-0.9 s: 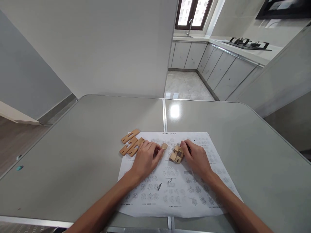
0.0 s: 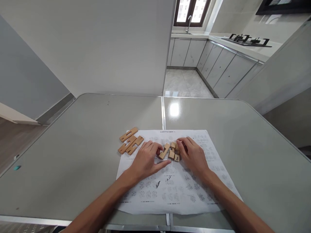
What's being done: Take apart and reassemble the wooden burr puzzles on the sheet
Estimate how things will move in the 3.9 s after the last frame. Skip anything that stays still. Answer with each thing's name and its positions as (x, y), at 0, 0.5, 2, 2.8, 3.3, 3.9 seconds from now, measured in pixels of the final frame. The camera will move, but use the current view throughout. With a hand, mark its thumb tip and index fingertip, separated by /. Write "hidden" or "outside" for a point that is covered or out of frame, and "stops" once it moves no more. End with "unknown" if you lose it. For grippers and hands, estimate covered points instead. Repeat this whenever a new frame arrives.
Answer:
flat wooden slat with closed slot: (129, 135) (129, 135) (129, 135) (127, 134) (126, 133) (118, 143)
pale notched wooden block: (164, 151) (156, 154) (142, 139) stops
pale notched wooden block: (172, 151) (160, 152) (148, 141) stops
pale notched wooden block with dark mark: (177, 154) (165, 153) (151, 141) stops
left hand: (169, 162)/(162, 152) (169, 163)/(163, 142) (166, 162)/(169, 165) (136, 131)/(135, 129) (125, 131)/(120, 136) (119, 140)/(113, 146)
right hand: (178, 141)/(176, 144) (173, 149)/(168, 146) (171, 153)/(166, 155) stops

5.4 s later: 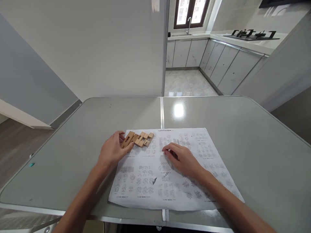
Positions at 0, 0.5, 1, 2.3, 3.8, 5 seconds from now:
flat wooden slat with closed slot: (128, 139) (129, 137) (127, 137) (159, 143) (153, 134) (159, 130)
flat wooden slat with side notch: (132, 140) (133, 140) (131, 140) (162, 154) (164, 144) (164, 144)
flat wooden slat with cross notch: (134, 142) (133, 143) (131, 144) (168, 145) (178, 134) (170, 135)
left hand: (133, 141)/(125, 135) (129, 144)/(127, 138) (128, 144)/(126, 141) (163, 149)/(154, 154) (152, 128)/(161, 133) (161, 134)/(162, 124)
right hand: (168, 151)/(163, 153) (167, 151)/(163, 154) (168, 152)/(163, 153) (169, 144)/(166, 142) (183, 129)/(182, 133) (174, 136)/(171, 139)

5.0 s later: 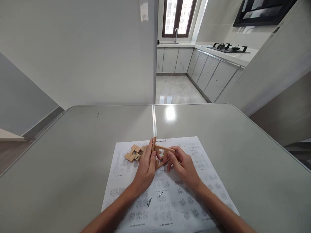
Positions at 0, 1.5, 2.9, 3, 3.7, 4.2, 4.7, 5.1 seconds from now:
flat wooden slat with closed slot: (154, 146) (157, 147) (167, 150) (170, 148) (176, 141) (179, 139) (175, 141) (173, 143)
flat wooden slat with side notch: (162, 162) (162, 162) (162, 162) (162, 162) (163, 163) (159, 151) (151, 148) (150, 157)
flat wooden slat with cross notch: (165, 150) (164, 153) (164, 148) (168, 145) (174, 138) (178, 137) (175, 138) (172, 139)
left hand: (155, 150)/(156, 138) (158, 150)/(165, 145) (148, 147)/(161, 146) (153, 148)/(160, 148) (165, 166)/(160, 165) (157, 152)/(160, 150) (153, 147)/(156, 145) (153, 148)/(154, 140)
right hand: (169, 151)/(166, 153) (166, 157)/(167, 166) (168, 152)/(164, 158) (171, 149)/(167, 157) (177, 144)/(170, 149) (180, 142)/(174, 144) (177, 144)/(171, 148) (175, 145)/(169, 149)

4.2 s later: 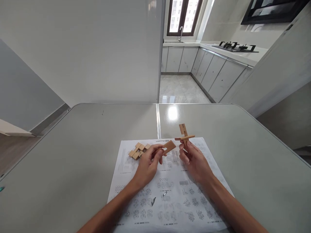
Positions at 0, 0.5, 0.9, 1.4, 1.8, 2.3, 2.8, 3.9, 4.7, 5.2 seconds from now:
flat wooden slat with closed slot: (185, 138) (181, 140) (179, 141) (179, 141) (178, 145) (179, 144) (179, 143) (181, 144) (183, 145) (182, 146)
flat wooden slat with side notch: (166, 149) (158, 146) (157, 154) (156, 153) (165, 145) (169, 148) (171, 151) stops
flat wooden slat with cross notch: (184, 135) (180, 137) (178, 138) (178, 138) (174, 140) (175, 140) (175, 141) (177, 141) stops
left hand: (163, 150)/(165, 148) (159, 145)/(161, 143) (159, 146)/(159, 138) (149, 142)/(153, 146) (162, 149)/(163, 153) (164, 151)/(168, 154) (166, 152)/(169, 156) (165, 151)/(169, 152) (164, 151)/(166, 154) (164, 152)/(165, 156)
right hand: (186, 141)/(180, 143) (183, 143)/(176, 146) (181, 144)/(174, 147) (181, 144)/(172, 147) (178, 148)/(175, 155) (179, 148)/(175, 157) (178, 151)/(178, 160) (179, 153)/(180, 162) (178, 152)/(179, 161) (179, 155)/(179, 162)

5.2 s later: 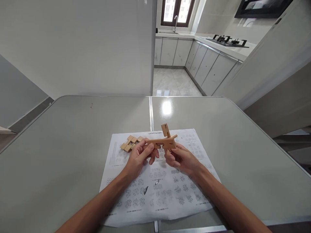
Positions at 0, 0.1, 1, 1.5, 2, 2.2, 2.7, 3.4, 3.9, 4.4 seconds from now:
flat wooden slat with closed slot: (172, 137) (171, 138) (164, 154) (161, 149) (183, 128) (188, 127) (191, 129) (188, 129) stops
flat wooden slat with side notch: (161, 143) (162, 144) (169, 154) (167, 148) (183, 128) (187, 127) stops
flat wooden slat with cross notch: (167, 134) (165, 135) (166, 148) (163, 144) (183, 128) (187, 127) stops
pale notched wooden block: (126, 142) (126, 142) (126, 142) (126, 142) (126, 142) (126, 142) (126, 142) (129, 143) (131, 143) (143, 150)
pale notched wooden block: (130, 144) (130, 144) (130, 144) (130, 144) (130, 144) (130, 144) (130, 144) (130, 144) (136, 147) (148, 151)
pale notched wooden block with dark mark: (137, 142) (137, 142) (137, 142) (137, 142) (137, 142) (137, 142) (137, 142) (137, 142) (142, 146) (153, 151)
left hand: (155, 144)/(156, 147) (156, 145)/(157, 149) (160, 148)/(161, 153) (158, 144)/(158, 150) (157, 143)/(160, 138) (157, 143)/(159, 139) (159, 146)/(161, 144) (130, 127)/(131, 130) (134, 130)/(136, 136) (149, 163)/(148, 141)
right hand: (169, 146)/(169, 153) (169, 149)/(168, 156) (163, 164)/(160, 171) (162, 159)/(160, 168) (179, 130)/(176, 136) (184, 128)/(183, 133) (187, 128)/(188, 131) (177, 134)/(175, 138) (175, 136)/(173, 141) (158, 155)/(157, 145)

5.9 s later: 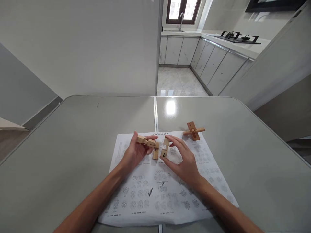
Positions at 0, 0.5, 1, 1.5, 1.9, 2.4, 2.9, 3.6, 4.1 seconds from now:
pale notched wooden block: (147, 142) (157, 150) (157, 151) (160, 153) (160, 154) (148, 140) (144, 139) (152, 141) (156, 146)
pale notched wooden block: (155, 153) (155, 153) (155, 153) (155, 153) (155, 153) (155, 153) (155, 153) (168, 148) (167, 151)
pale notched wooden block with dark mark: (165, 148) (164, 152) (165, 152) (164, 150) (165, 154) (155, 141) (150, 138) (158, 143) (160, 144)
left hand: (138, 130)/(157, 139) (155, 147)/(164, 143) (161, 147)/(165, 143) (164, 152)/(170, 149) (163, 149)/(174, 160) (151, 138)/(160, 146) (147, 134)/(151, 141) (155, 140)/(156, 144) (159, 146)/(162, 141)
right hand: (164, 155)/(166, 137) (165, 158)/(168, 144) (165, 156)/(165, 144) (163, 157)/(165, 144) (163, 158)/(163, 143) (161, 158)/(166, 137) (158, 165)/(160, 144) (164, 155)/(167, 140) (170, 147)/(166, 144)

